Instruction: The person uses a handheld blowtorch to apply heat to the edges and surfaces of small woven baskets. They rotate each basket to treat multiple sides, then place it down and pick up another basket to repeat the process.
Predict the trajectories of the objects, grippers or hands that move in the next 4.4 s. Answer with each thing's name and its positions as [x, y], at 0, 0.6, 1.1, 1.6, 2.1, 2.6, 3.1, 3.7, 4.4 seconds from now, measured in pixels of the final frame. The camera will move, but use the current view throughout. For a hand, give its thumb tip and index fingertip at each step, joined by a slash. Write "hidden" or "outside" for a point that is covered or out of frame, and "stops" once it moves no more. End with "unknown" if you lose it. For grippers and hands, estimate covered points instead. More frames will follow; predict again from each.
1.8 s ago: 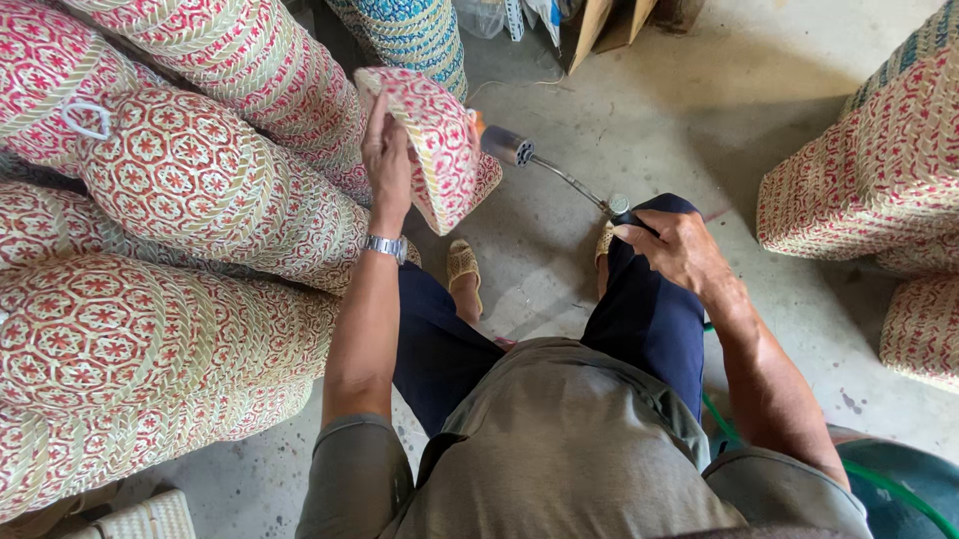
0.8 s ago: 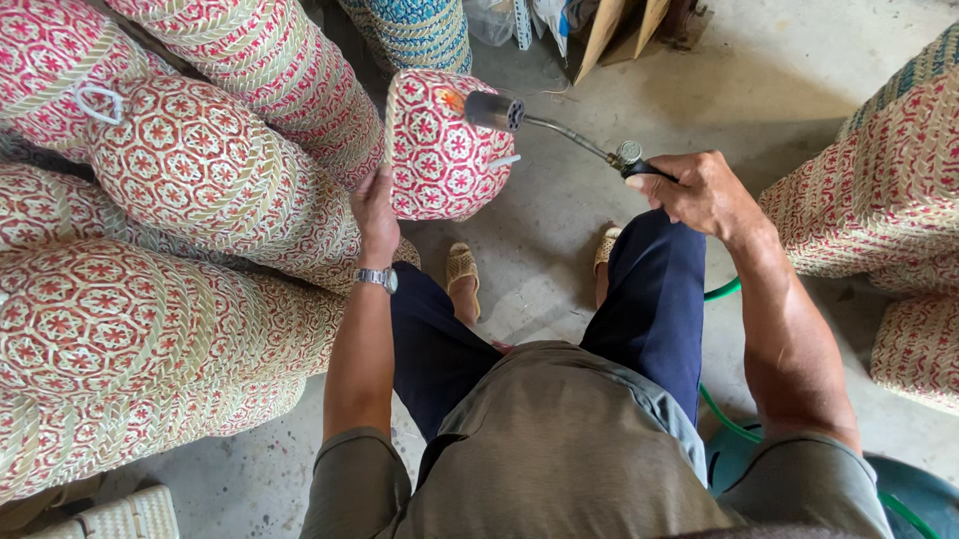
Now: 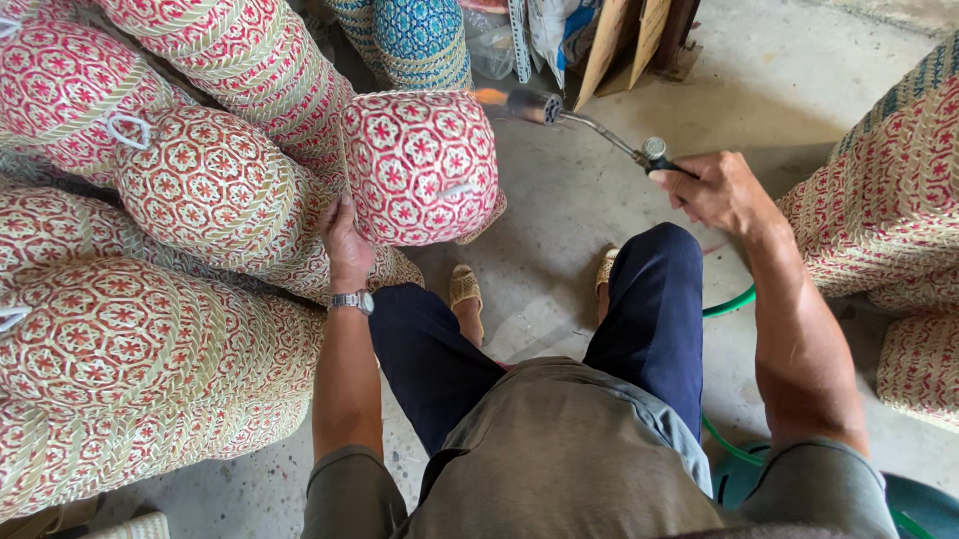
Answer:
handheld gas blowtorch: [607, 135] [560, 167] [581, 188] [576, 206] [566, 188] [554, 172] [559, 189] [569, 205] [578, 81]
small red-patterned woven basket: [420, 166] [407, 161] [411, 157] [403, 150] [401, 157] [420, 158] [421, 156] [405, 153] [410, 163]
left hand: [346, 199]/[352, 196] [350, 206]/[362, 190] [356, 209]/[373, 190] [352, 202]/[367, 183] [365, 196]/[374, 185] [375, 192]/[386, 191] [387, 190]/[391, 180] [366, 204]/[373, 192] [377, 200]/[382, 189]
right hand: [651, 177]/[672, 198] [621, 206]/[634, 217] [628, 222]/[642, 237] [622, 232]/[639, 249] [603, 234]/[617, 244] [606, 208]/[620, 215] [606, 226]/[620, 226] [614, 226]/[632, 239] [609, 122]/[627, 122]

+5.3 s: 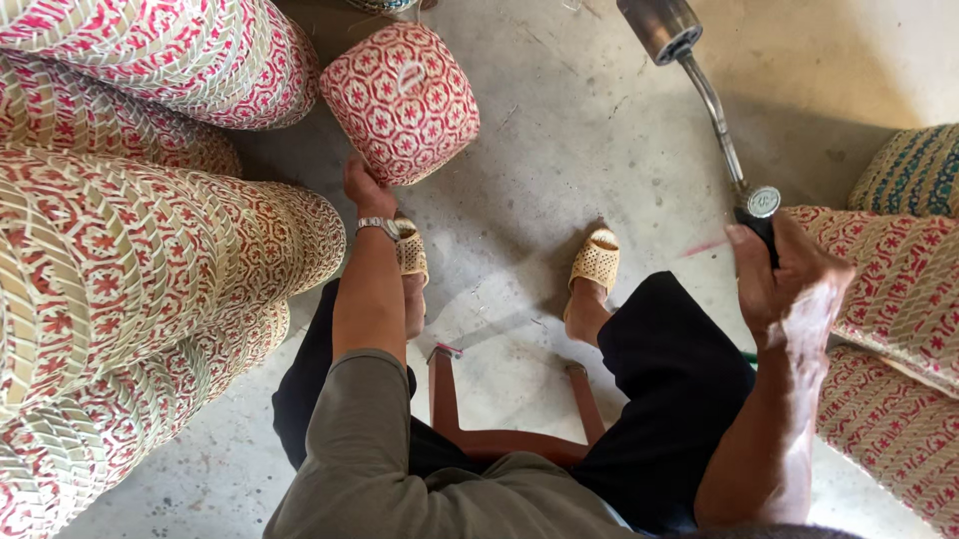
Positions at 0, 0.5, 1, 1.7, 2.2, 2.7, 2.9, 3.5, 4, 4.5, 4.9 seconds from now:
handheld gas blowtorch: [724, 138] [695, 133] [698, 130] [718, 145] [747, 309] [823, 396] outside outside outside outside outside
small red-patterned woven basket: [400, 102] [409, 103] [422, 127] stops
left hand: [352, 147]/[360, 138] [426, 104]/[403, 78] [424, 122]/[376, 74] [601, 258]/[599, 232] [734, 381]/[742, 349] [767, 472]/[777, 431] outside/[894, 506] outside outside outside outside
right hand: [742, 225]/[749, 237] [722, 221]/[733, 223] [720, 216]/[731, 213] [712, 258]/[744, 237] [706, 420]/[755, 399] [726, 460]/[781, 455] [814, 494]/[857, 504] outside outside outside outside

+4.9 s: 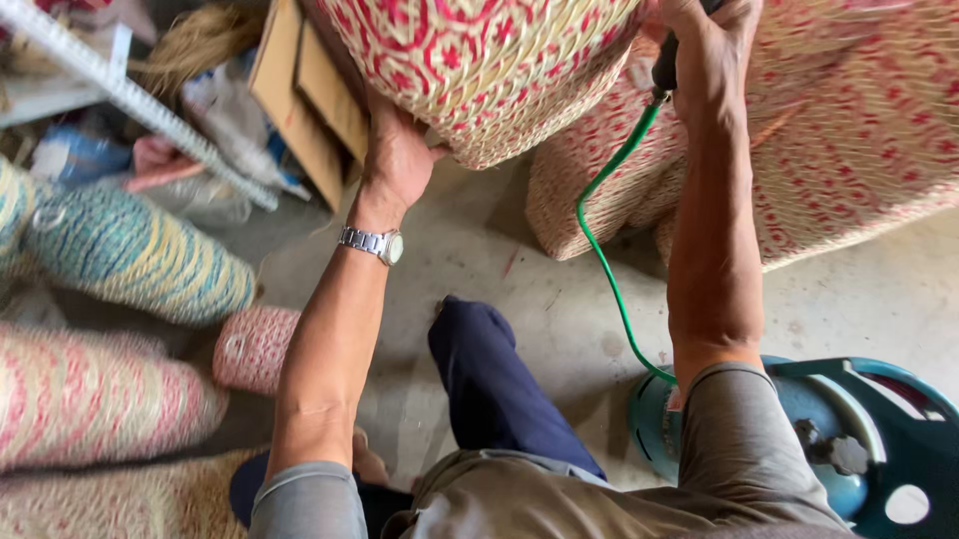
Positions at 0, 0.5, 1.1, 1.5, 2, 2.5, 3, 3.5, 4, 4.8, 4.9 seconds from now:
handheld gas blowtorch: [670, 52] [490, 156] [468, 186] [487, 214] [523, 223] [496, 209] [413, 206] [402, 236] [347, 273] [299, 460] [291, 449]
stack of red-patterned woven baskets: [494, 67] [397, 222] [382, 271] [394, 291] stops
small red-patterned woven basket: [457, 22] [381, 200] [372, 260] [375, 262] [371, 270] [305, 252] [368, 302] [360, 332] [353, 382] [280, 399] [278, 406]
left hand: [372, 86]/[416, 62] [379, 289]/[370, 264] [395, 268]/[354, 250] [384, 241]/[365, 226] [370, 252]/[345, 240] [217, 284]/[214, 276] [330, 352]/[336, 338] [346, 376]/[353, 351] [308, 474]/[301, 434] [288, 469]/[272, 452] [288, 471]/[264, 455]
right hand: outside/[662, 22] [482, 208]/[477, 200] [471, 239]/[480, 227] [495, 277]/[504, 265] [528, 285]/[537, 274] [508, 281]/[515, 259] [442, 280]/[455, 270] [436, 312]/[439, 298] [402, 328]/[409, 315] [374, 458]/[364, 430] [367, 456]/[369, 428]

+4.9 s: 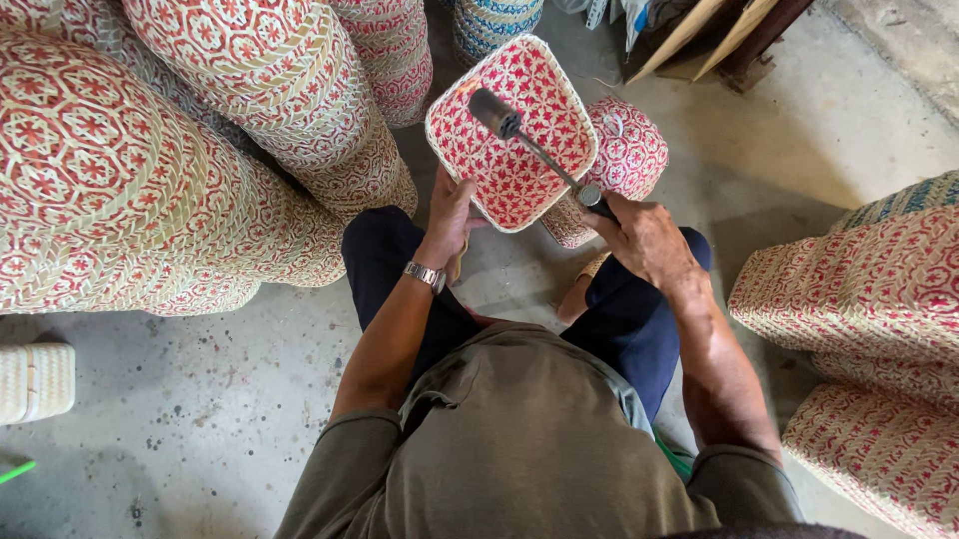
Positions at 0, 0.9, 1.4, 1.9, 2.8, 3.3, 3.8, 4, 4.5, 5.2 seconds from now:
handheld gas blowtorch: [548, 159] [608, 133] [598, 139] [684, 87] hidden hidden [541, 176] [557, 183] [605, 138] [610, 139]
small red-patterned woven basket: [511, 133] [493, 113] [500, 96] [535, 116] [590, 197] [556, 172] [520, 97] [493, 91] [489, 94] [531, 104]
left hand: [474, 178]/[461, 152] [462, 167]/[438, 145] [474, 171]/[443, 145] [504, 192]/[509, 168] [520, 231]/[509, 192] [497, 205]/[487, 180] [474, 165]/[453, 137] [460, 157]/[433, 131] [464, 164]/[424, 144] [494, 167]/[464, 146]
right hand: [587, 223]/[602, 209] [628, 201]/[649, 196] [613, 199]/[633, 196] [660, 166]/[688, 166] unknown

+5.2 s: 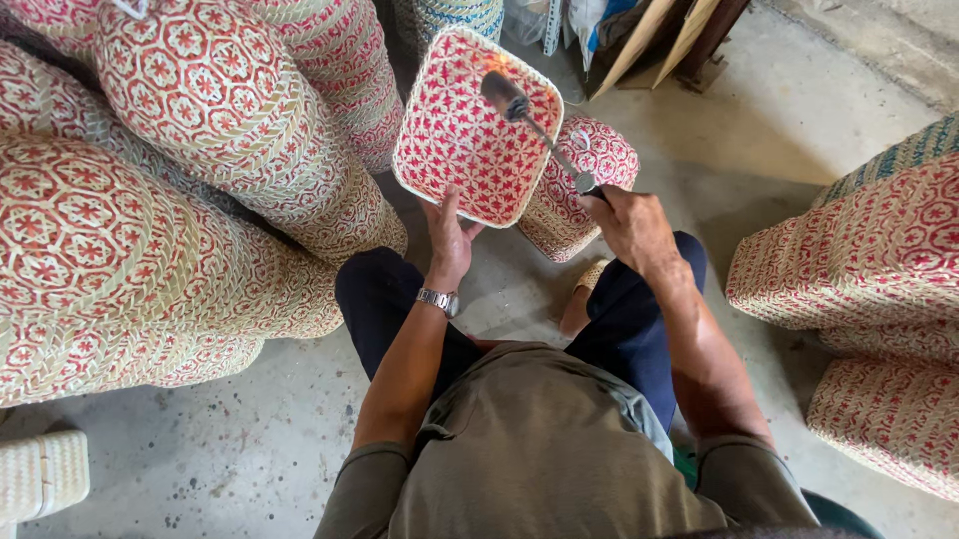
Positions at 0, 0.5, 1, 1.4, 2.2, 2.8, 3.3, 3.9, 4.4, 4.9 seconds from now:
handheld gas blowtorch: [550, 145] [544, 163] [566, 165] [574, 182] [653, 190] [630, 207] [631, 178] [602, 189] [611, 176] [611, 169]
small red-patterned woven basket: [477, 127] [503, 148] [502, 153] [487, 151] [460, 156] [492, 158] [481, 181] [483, 174] [460, 174] [454, 161]
left hand: [451, 190]/[423, 176] [452, 179]/[445, 168] [445, 162]/[441, 144] [439, 142]/[427, 132] [456, 114]/[445, 80] [471, 130]/[460, 96] [455, 145]/[449, 130] [444, 168]/[453, 172] [395, 155]/[401, 170] [380, 145]/[389, 157]
right hand: [586, 204]/[603, 207] [582, 219]/[595, 219] [607, 228]/[618, 228] [623, 242]/[623, 245] [690, 252]/[686, 282] [671, 266]/[675, 294] [669, 236]/[673, 264] [648, 232]/[656, 259] [672, 222]/[675, 255] [678, 218]/[682, 247]

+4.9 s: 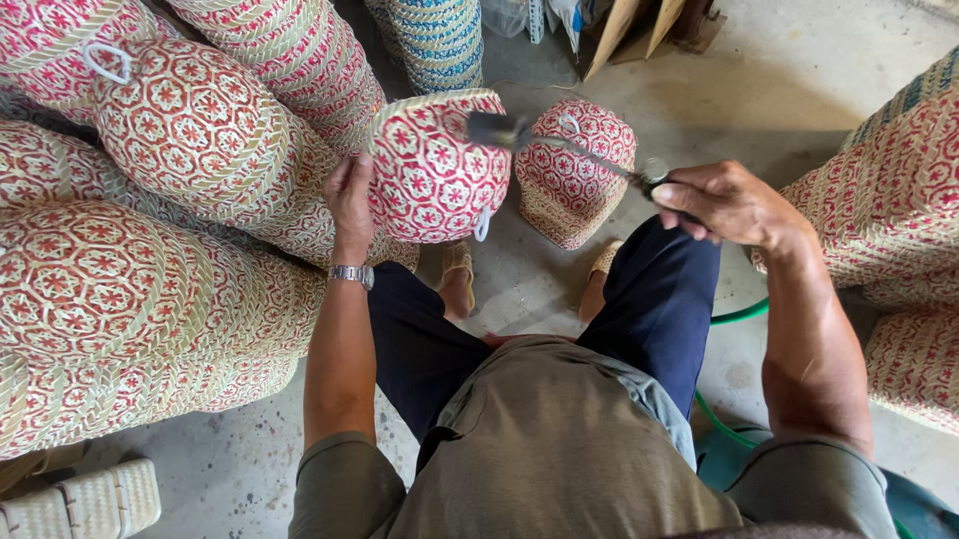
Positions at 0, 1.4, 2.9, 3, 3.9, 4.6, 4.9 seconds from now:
handheld gas blowtorch: [587, 154] [577, 207] [584, 201] [576, 207] [667, 78] [654, 61] [655, 58]
small red-patterned woven basket: [437, 168] [417, 127] [421, 137] [422, 137] [415, 125] [419, 143] [421, 144]
left hand: [363, 163]/[374, 173] [341, 168]/[372, 142] [369, 158]/[385, 141] [361, 153]/[383, 136] [365, 150]/[371, 139] [375, 157]/[383, 149] [381, 159]/[387, 152]
right hand: [659, 194]/[670, 222] [630, 240]/[643, 264] [632, 239]/[648, 262] [635, 240]/[647, 267] [689, 134]/[688, 160] [676, 104]/[675, 125] [671, 101]/[665, 121]

